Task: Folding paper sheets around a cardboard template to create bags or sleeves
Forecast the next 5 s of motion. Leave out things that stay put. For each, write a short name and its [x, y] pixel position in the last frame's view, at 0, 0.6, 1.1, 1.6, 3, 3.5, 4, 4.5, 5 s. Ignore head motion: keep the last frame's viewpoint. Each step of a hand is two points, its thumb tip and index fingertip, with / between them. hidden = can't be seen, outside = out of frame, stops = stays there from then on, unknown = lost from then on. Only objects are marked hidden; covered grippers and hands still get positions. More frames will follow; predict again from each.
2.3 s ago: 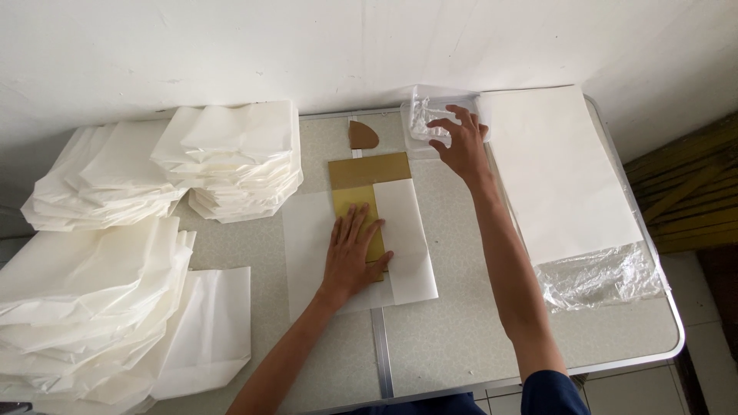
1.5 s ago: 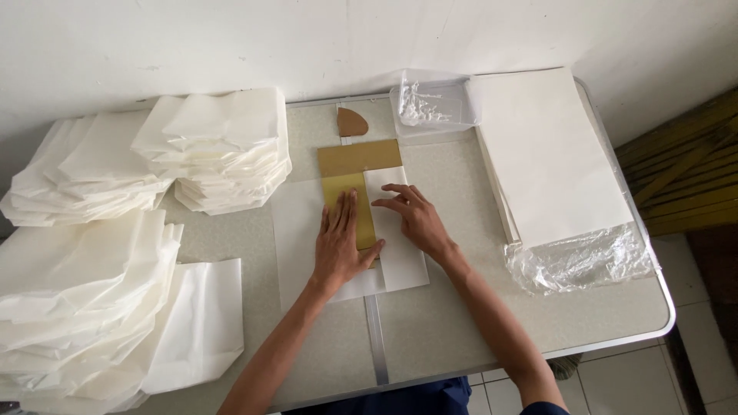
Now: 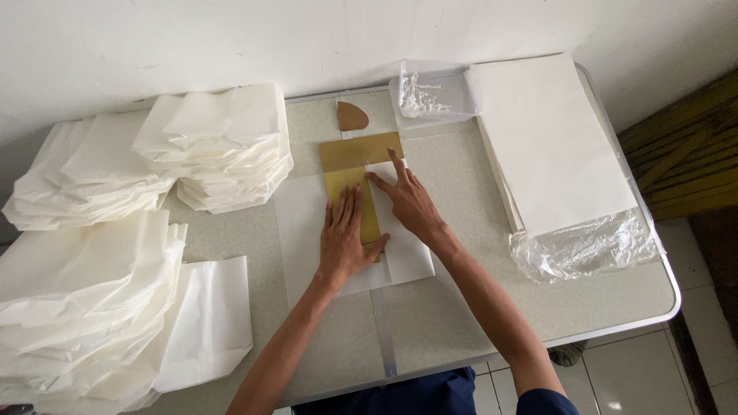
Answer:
right hand: [402, 192]/[367, 177] [417, 128]/[411, 106] [423, 124]/[421, 113] [402, 182]/[395, 172] [407, 207]/[380, 206] [406, 209]/[383, 216] [407, 209]/[383, 218] [409, 207]/[378, 199] [394, 192]/[373, 177]

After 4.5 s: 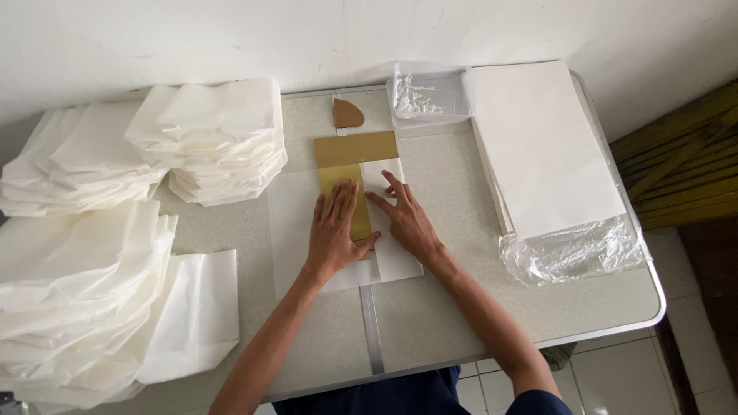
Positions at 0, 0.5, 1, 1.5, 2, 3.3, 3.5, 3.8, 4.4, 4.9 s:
right hand: [399, 205]/[369, 197] [385, 190]/[364, 174] [392, 201]/[367, 183] [388, 205]/[367, 188] [388, 145]/[378, 132] [400, 203]/[372, 206] [399, 204]/[374, 211] [395, 206]/[374, 217] [387, 213]/[379, 187] [354, 246]/[364, 197]

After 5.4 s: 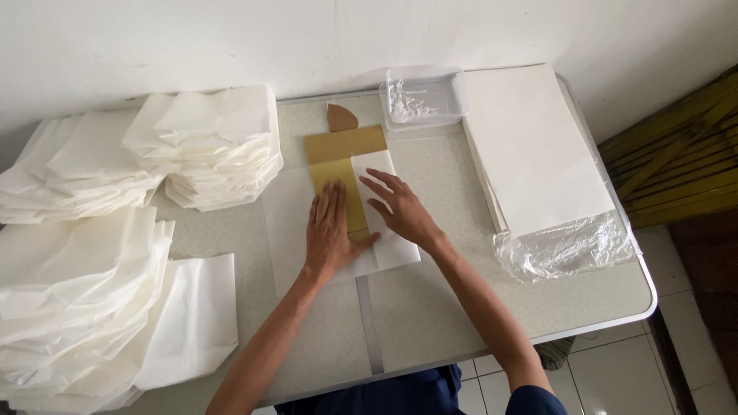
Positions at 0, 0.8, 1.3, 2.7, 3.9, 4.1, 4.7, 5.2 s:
right hand: [368, 202]/[357, 177] [388, 210]/[370, 219] [393, 209]/[370, 218] [414, 133]/[411, 108] [385, 209]/[366, 216] [389, 207]/[367, 225] [388, 206]/[373, 205] [386, 207]/[373, 204]

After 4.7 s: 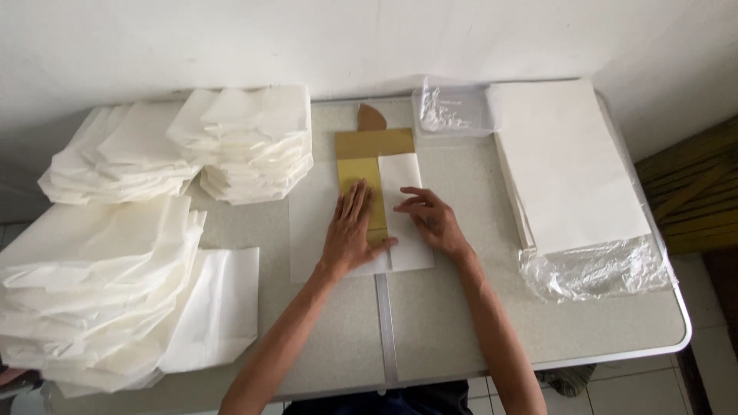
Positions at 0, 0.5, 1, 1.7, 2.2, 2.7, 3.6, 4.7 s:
left hand: [398, 243]/[373, 193] [399, 243]/[374, 192] [397, 241]/[377, 197] [399, 247]/[383, 199] [399, 251]/[376, 200] [399, 263]/[375, 201] [384, 232]/[379, 201] [381, 219]/[382, 194]
right hand: [414, 213]/[399, 211] [411, 214]/[399, 210] [453, 132]/[447, 120] [447, 139]/[446, 116] [408, 223]/[392, 223] [412, 226]/[392, 237] [415, 235]/[389, 238] [416, 233]/[396, 244]

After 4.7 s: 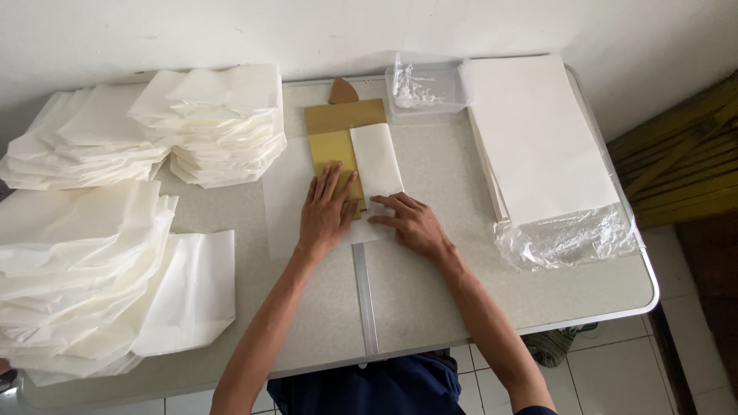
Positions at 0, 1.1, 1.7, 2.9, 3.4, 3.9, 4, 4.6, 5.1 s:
white paper sheet: [338, 189] [338, 190] [338, 190] [344, 201] [351, 201] [349, 200] [349, 199] [367, 196] [367, 195]
left hand: [357, 199]/[357, 173] [357, 200]/[365, 180] [357, 200]/[365, 179] [296, 216]/[278, 208] [318, 215]/[306, 205] [314, 222]/[298, 180] [308, 223]/[281, 175] [375, 218]/[381, 168] [367, 197]/[366, 168]
right hand: [391, 210]/[372, 222] [392, 214]/[375, 230] [393, 210]/[374, 216] [394, 200]/[381, 183] stops

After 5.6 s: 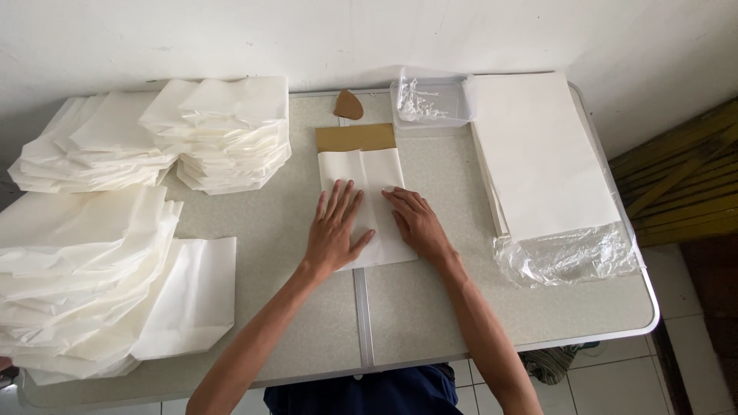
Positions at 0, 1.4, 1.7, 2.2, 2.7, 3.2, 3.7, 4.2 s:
left hand: [375, 232]/[362, 194] [374, 246]/[368, 201] [379, 253]/[368, 200] [391, 231]/[361, 190] [365, 191]/[359, 160] [365, 190]/[358, 158] [364, 191]/[353, 160] [346, 176]/[321, 167]
right hand: [395, 212]/[383, 195] [394, 214]/[385, 198] [395, 214]/[384, 198] [396, 214]/[385, 198] [395, 213]/[385, 197] [395, 212]/[385, 197] [395, 212]/[385, 197] [394, 197]/[393, 170]

